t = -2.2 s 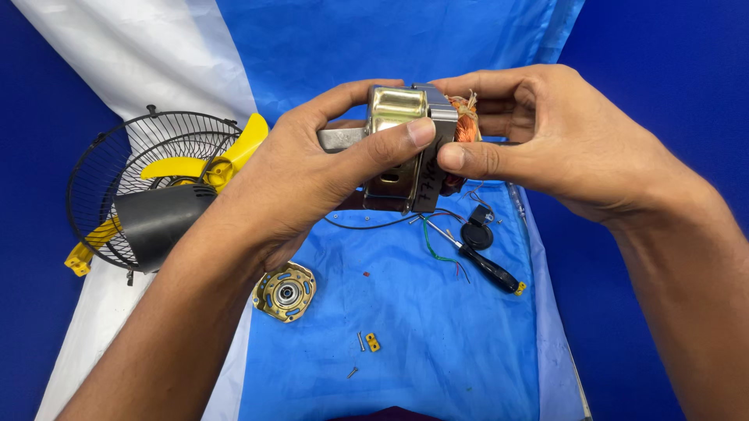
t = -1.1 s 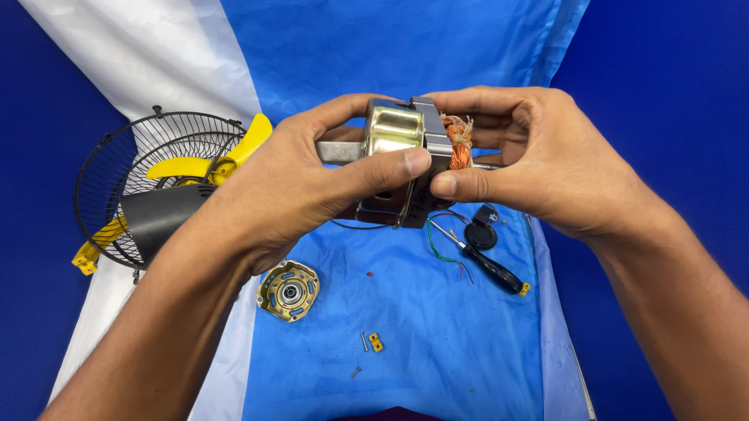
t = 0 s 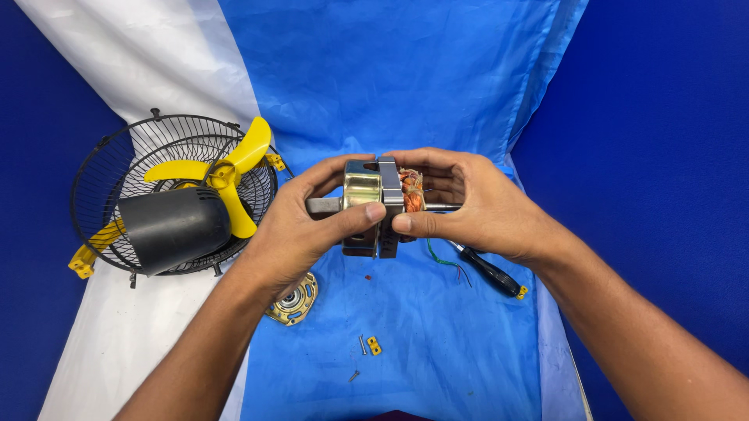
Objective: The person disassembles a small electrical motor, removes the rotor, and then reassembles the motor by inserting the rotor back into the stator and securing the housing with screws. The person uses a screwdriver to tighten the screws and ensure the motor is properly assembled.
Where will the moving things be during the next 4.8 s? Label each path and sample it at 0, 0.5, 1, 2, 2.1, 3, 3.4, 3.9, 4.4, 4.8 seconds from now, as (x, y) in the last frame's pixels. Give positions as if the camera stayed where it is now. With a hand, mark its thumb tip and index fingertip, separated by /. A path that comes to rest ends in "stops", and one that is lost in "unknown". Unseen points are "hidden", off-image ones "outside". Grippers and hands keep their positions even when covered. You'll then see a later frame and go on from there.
electric motor with copper windings: (379, 205) (386, 207) (391, 177) (408, 92) (406, 94) (414, 99) (408, 96) (417, 96) (422, 103) (429, 112)
left hand: (378, 211)/(381, 166) (386, 206)/(389, 173) (393, 187)/(370, 107) (391, 57)/(406, 29) (393, 54)/(400, 35) (400, 63)/(420, 49) (387, 33)/(405, 71) (392, 53)/(416, 51) (424, 56)/(430, 33) (431, 73)/(436, 54)
right hand: (396, 228)/(383, 163) (402, 217)/(389, 170) (417, 191)/(406, 131) (461, 75)/(403, 75) (456, 80)/(405, 83) (479, 65)/(399, 116) (449, 114)/(400, 91) (469, 99)/(406, 92) (478, 103)/(414, 103) (501, 113)/(421, 77)

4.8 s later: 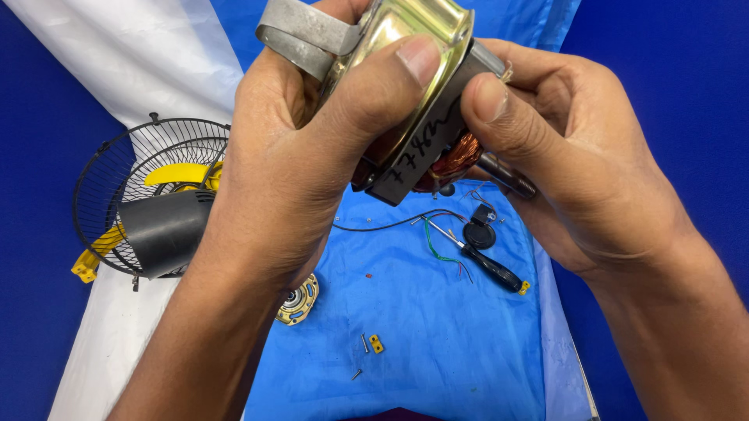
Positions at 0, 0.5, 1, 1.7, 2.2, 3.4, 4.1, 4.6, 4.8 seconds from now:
electric motor with copper windings: (415, 99) (418, 98) (429, 99) (438, 99) (449, 99) (423, 101) (437, 121) (408, 127) (414, 145)
left hand: (411, 53)/(423, 36) (423, 45)/(434, 65) (433, 70)/(439, 68) (439, 54)/(446, 29) (448, 106)/(453, 55) (378, 52)/(430, 64) (389, 140)/(387, 44) (400, 192)/(390, 34) (411, 208)/(391, 47)
right hand: (490, 94)/(411, 63) (503, 91)/(421, 78) (523, 76)/(424, 100) (544, 83)/(454, 106) (557, 65)/(449, 84) (501, 137)/(460, 37) (459, 191)/(456, 22) (431, 221)/(470, 14) (425, 246)/(441, 42)

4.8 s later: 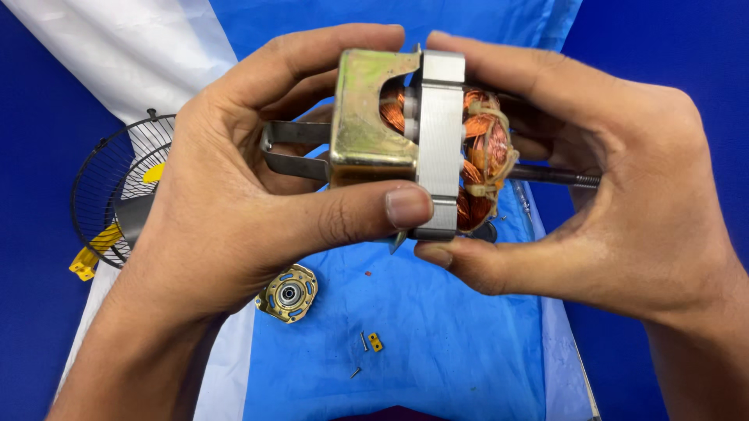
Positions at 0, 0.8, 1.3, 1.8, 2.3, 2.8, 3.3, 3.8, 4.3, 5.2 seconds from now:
electric motor with copper windings: (414, 143) (463, 119) (466, 103) (406, 134) (367, 218) (357, 228) (364, 224) (351, 252) (320, 258) (233, 241)
brass-colored motor end cap: (287, 294) (287, 294) (287, 294) (287, 294) (287, 294) (287, 294) (287, 294) (287, 294) (287, 294) (325, 293)
left hand: (412, 211)/(388, 39) (449, 226)/(432, 23) (470, 191)/(456, 9) (408, 151)/(406, 62) (366, 198)/(372, 169) (350, 199)/(355, 189) (377, 208)/(360, 184) (370, 268)/(358, 192) (328, 246)/(325, 219) (202, 225)/(254, 219)
right hand: (427, 248)/(442, 32) (441, 251)/(480, 27) (444, 237)/(460, 7) (428, 193)/(427, 84) (382, 227)/(383, 183) (389, 246)/(376, 202) (400, 232)/(387, 197) (386, 263)/(373, 223) (418, 197)/(389, 195) (325, 320)/(335, 279)

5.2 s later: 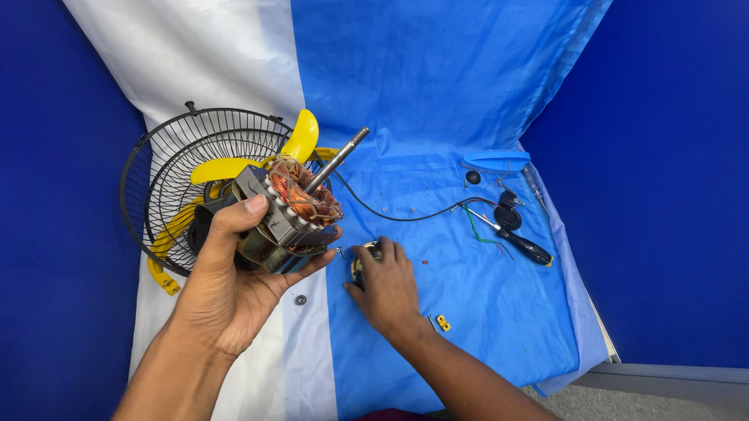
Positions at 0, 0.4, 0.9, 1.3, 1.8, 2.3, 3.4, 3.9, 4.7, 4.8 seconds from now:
electric motor with copper windings: (281, 213) (279, 237) (334, 238) (356, 232) (390, 192) (412, 153) (434, 123) (436, 114) (451, 117) (451, 120)
brass-colored motor end cap: (366, 263) (428, 193) (419, 193) (437, 202) (501, 175) (542, 135) (581, 105) (620, 87) (653, 93) (653, 96)
left hand: (256, 196)/(296, 189) (262, 220)/(295, 205) (352, 238)/(333, 199) (376, 231)/(358, 190) (419, 203)/(393, 138) (444, 150)/(416, 99) (476, 119)/(426, 73) (481, 116)/(437, 52) (500, 119)/(453, 53) (502, 121)/(452, 56)
right hand: (348, 289)/(356, 248) (472, 171)/(421, 181) (467, 174)/(415, 181) (486, 180)/(433, 184) (523, 152)/(478, 147) (537, 117)/(477, 117) (536, 85)/(454, 99) (548, 70)/(462, 84) (565, 80)/(476, 90) (567, 81)/(477, 94)

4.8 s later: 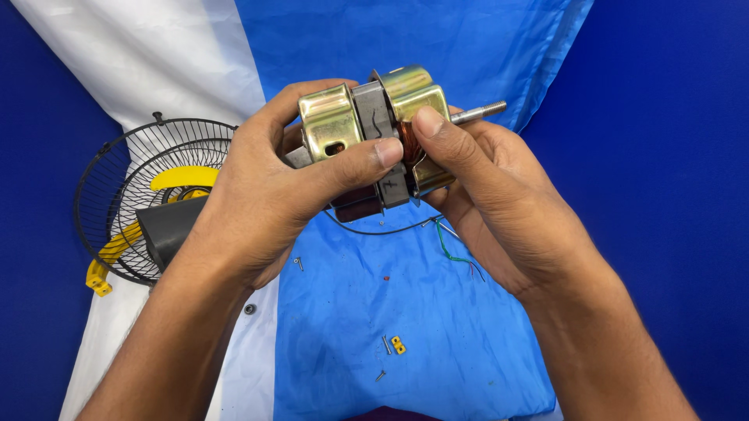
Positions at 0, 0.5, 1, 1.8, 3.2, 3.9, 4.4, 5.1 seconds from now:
electric motor with copper windings: (356, 150) (365, 149) (361, 159) (389, 140) (334, 130) (382, 143) (361, 148) (406, 157)
brass-colored motor end cap: (418, 125) (428, 125) (419, 141) (465, 107) (403, 104) (441, 98) (409, 106) (442, 111)
left hand: (386, 151)/(365, 92) (400, 169)/(359, 80) (390, 160)/(368, 109) (444, 160)/(384, 62) (371, 169)/(372, 38) (413, 133)/(366, 64) (375, 114)/(353, 104) (361, 122)/(370, 90)
right hand: (437, 115)/(384, 126) (439, 104)/(379, 132) (424, 129)/(385, 140) (501, 80)/(406, 91) (640, 77)/(495, 38) (512, 54)/(432, 87) (359, 230)/(425, 82) (398, 197)/(438, 121)

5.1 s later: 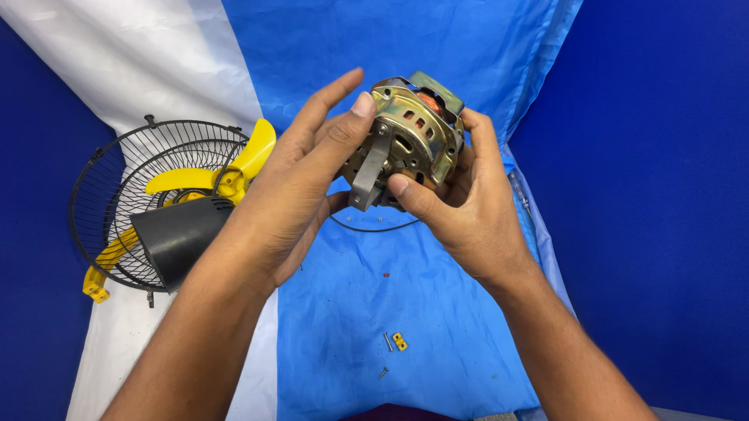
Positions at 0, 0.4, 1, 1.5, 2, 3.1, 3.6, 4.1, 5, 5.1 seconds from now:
electric motor with copper windings: (401, 143) (398, 131) (391, 133) (363, 130) (366, 141) (372, 149) (371, 143) (371, 138) (369, 119) (371, 122)
brass-colored motor end cap: (435, 96) (428, 75) (417, 65) (389, 63) (383, 88) (391, 84) (396, 72) (393, 67) (403, 44) (408, 48)
left hand: (356, 106)/(364, 79) (338, 68)/(386, 54) (399, 75)/(394, 47) (353, 69)/(384, 81) (358, 95)/(366, 90) (357, 101)/(372, 70) (369, 98)/(371, 52) (370, 94)/(379, 51) (389, 82)/(375, 17) (394, 92)/(364, 9)
right hand: (395, 183)/(432, 108) (381, 188)/(432, 89) (373, 199)/(435, 72) (360, 195)/(408, 56) (367, 204)/(381, 79) (424, 85)/(408, 97) (426, 75)/(416, 88) (432, 71)/(418, 82) (458, 55)/(428, 44) (464, 65)/(433, 51)

